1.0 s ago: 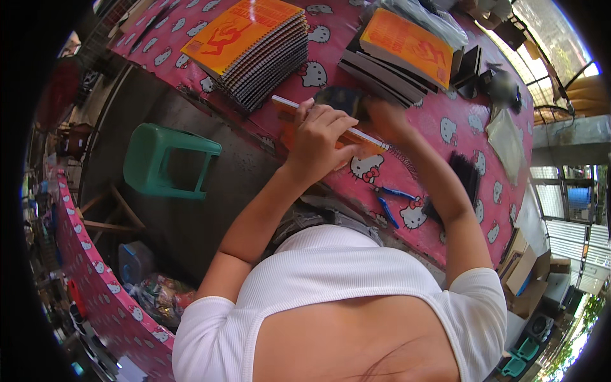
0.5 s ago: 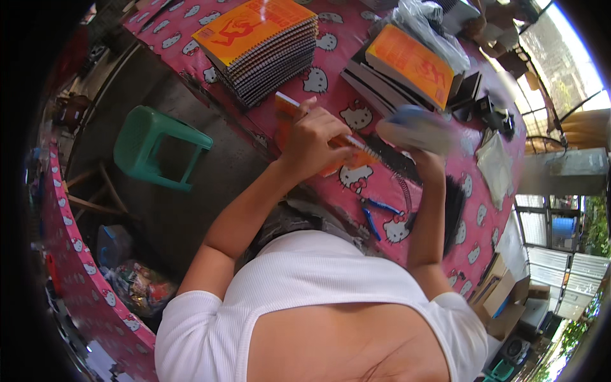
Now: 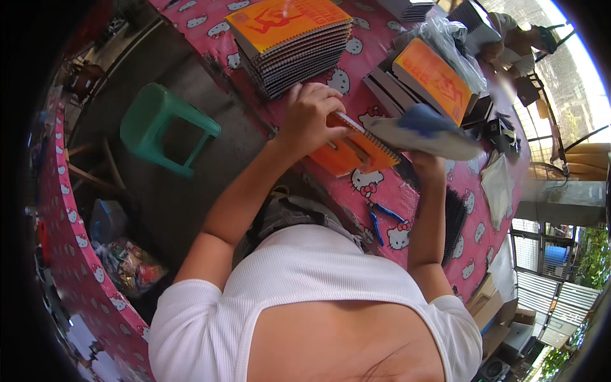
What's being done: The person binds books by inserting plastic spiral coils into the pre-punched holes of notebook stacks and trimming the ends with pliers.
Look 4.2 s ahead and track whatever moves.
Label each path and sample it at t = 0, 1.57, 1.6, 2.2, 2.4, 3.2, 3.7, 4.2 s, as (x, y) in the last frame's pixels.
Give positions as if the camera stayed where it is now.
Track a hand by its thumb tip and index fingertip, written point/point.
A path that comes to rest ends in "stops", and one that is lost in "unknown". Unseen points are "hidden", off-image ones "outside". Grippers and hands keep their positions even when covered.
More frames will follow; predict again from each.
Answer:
orange notebook: (349, 145) (336, 79) (335, 85) (335, 116) (338, 114) (298, 14) stops
orange notebook: (432, 78) (432, 78) (432, 78) (432, 78) (432, 78) (432, 78) (467, 97) (339, 126)
blue and grey shoe: (425, 135) hidden hidden hidden hidden (356, 108) stops
blue-handled pliers: (380, 217) (380, 206) (380, 205) (356, 188) (354, 171) (395, 206) stops
black spiral coil: (372, 139) (399, 102) (391, 111) (373, 136) (376, 131) hidden hidden hidden
left hand: (349, 130)/(342, 112) (352, 147)/(357, 140) (350, 154)/(356, 147) (335, 154)/(344, 148) (336, 148)/(342, 145) (237, 8)/(239, 5) (253, 0)/outside (321, 109)/(308, 73)
right hand: (393, 147)/(394, 120) (373, 217)/(384, 200) (373, 214)/(383, 198) (354, 185)/(352, 176) (347, 182)/(355, 169) (463, 122)/(474, 124) (476, 122)/(485, 126) (364, 158)/(377, 143)

